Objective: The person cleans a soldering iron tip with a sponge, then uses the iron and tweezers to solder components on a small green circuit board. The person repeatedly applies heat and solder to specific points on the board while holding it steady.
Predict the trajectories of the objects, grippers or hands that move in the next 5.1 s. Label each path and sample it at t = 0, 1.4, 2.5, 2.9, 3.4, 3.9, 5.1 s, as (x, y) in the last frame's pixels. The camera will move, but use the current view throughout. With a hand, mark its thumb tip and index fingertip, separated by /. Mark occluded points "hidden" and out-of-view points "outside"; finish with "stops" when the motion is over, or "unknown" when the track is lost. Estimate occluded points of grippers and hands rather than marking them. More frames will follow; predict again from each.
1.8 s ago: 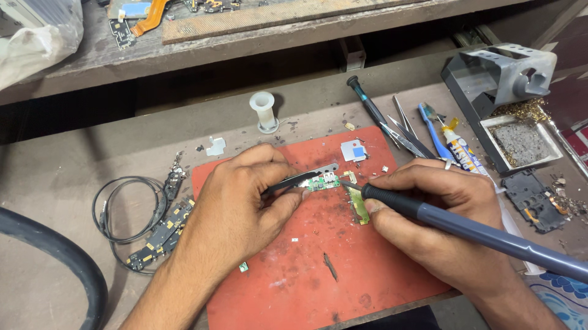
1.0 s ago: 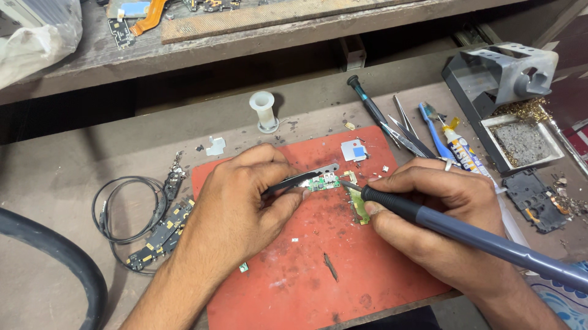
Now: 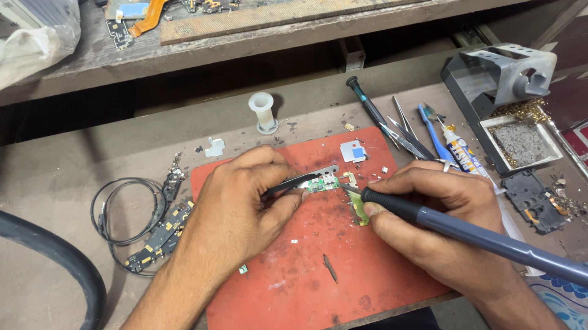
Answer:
blue-grey soldering iron: (462, 232) (465, 228) (504, 214) (506, 216) (510, 216) (523, 219) (500, 214)
black tweezers: (288, 183) (288, 184) (256, 179) (229, 187) (305, 180) (363, 165) (218, 121)
yellow-green circuit board strip: (356, 201) (356, 201) (356, 201) (356, 201) (356, 201) (362, 188) (243, 168)
left hand: (297, 197)/(294, 185) (295, 198)/(295, 183) (276, 193)/(270, 172) (238, 197)/(239, 183) (296, 196)/(317, 171) (370, 202)/(353, 164) (220, 134)/(234, 130)
right hand: (374, 213)/(375, 198) (375, 206)/(373, 190) (430, 167)/(430, 150) (429, 168)/(428, 149) (434, 167)/(435, 146) (448, 162)/(450, 143) (431, 166)/(430, 148)

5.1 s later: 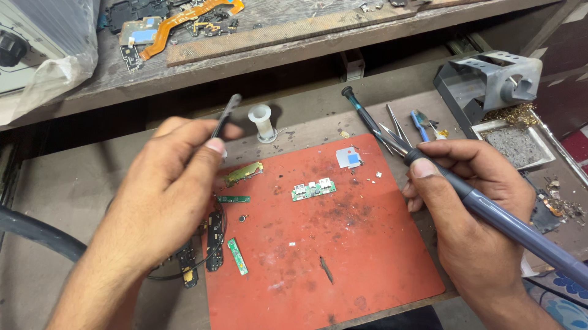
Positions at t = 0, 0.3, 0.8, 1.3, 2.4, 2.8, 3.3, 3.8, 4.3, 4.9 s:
blue-grey soldering iron: (489, 212) (488, 211) (485, 221) (483, 219) (485, 223) (478, 216) (457, 221) (453, 228) (450, 230) (446, 235)
black tweezers: (219, 129) (274, 122) (300, 166) (290, 173) (287, 166) (288, 127) (279, 132) (290, 146) (288, 146) (285, 145)
left hand: (221, 142)/(235, 137) (277, 141)/(291, 139) (298, 178)/(314, 160) (299, 200)/(302, 169) (300, 176)/(297, 163) (284, 148)/(290, 142) (291, 151)/(288, 130) (300, 161)/(293, 152) (299, 159)/(293, 151) (295, 157)/(289, 147)
right hand: (422, 167)/(420, 150) (421, 169)/(419, 151) (404, 179)/(404, 155) (405, 178)/(401, 158) (401, 178)/(399, 159) (400, 179)/(396, 159) (377, 198)/(376, 172) (368, 210)/(371, 191) (366, 215)/(367, 200) (368, 222)/(364, 203)

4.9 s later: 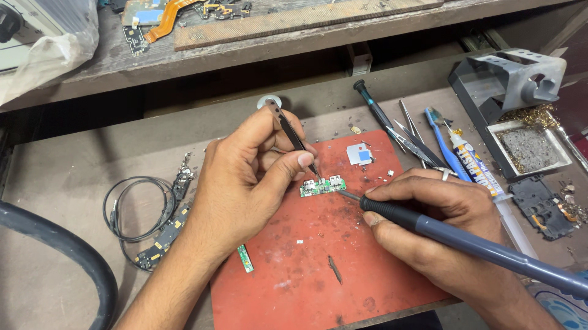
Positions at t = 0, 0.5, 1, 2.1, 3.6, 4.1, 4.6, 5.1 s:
black tweezers: (294, 139) (292, 139) (293, 140) (292, 139) (268, 121) (270, 124) (276, 122) (279, 127)
small green circuit board with USB ports: (322, 186) (322, 186) (322, 186) (322, 186) (310, 174) (311, 175) (324, 175) (324, 178)
left hand: (305, 153)/(298, 141) (303, 152)/(297, 141) (304, 153)/(299, 141) (302, 154)/(297, 140) (279, 137)/(270, 119) (281, 139)/(270, 128) (287, 138)/(279, 120) (291, 145)/(284, 131)
right hand: (377, 222)/(373, 203) (378, 221)/(375, 202) (376, 221)/(374, 201) (374, 217)/(373, 199) (366, 220)/(364, 201) stops

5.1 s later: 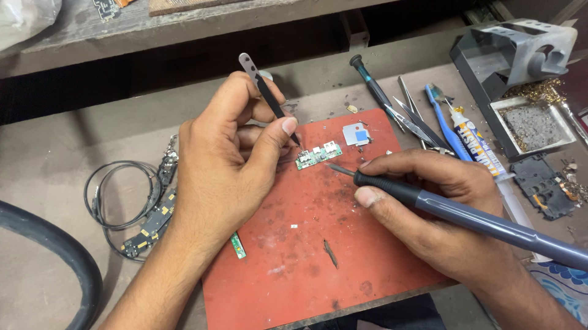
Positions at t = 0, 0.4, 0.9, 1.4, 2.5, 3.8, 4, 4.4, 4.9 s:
blue-grey soldering iron: (459, 214) (452, 209) (444, 200) (442, 199) (440, 199) stops
right hand: (365, 197)/(366, 174) (358, 196)/(356, 174) (352, 190)/(349, 170) (353, 192)/(350, 173) (348, 189)/(346, 171) (348, 192)/(344, 172) stops

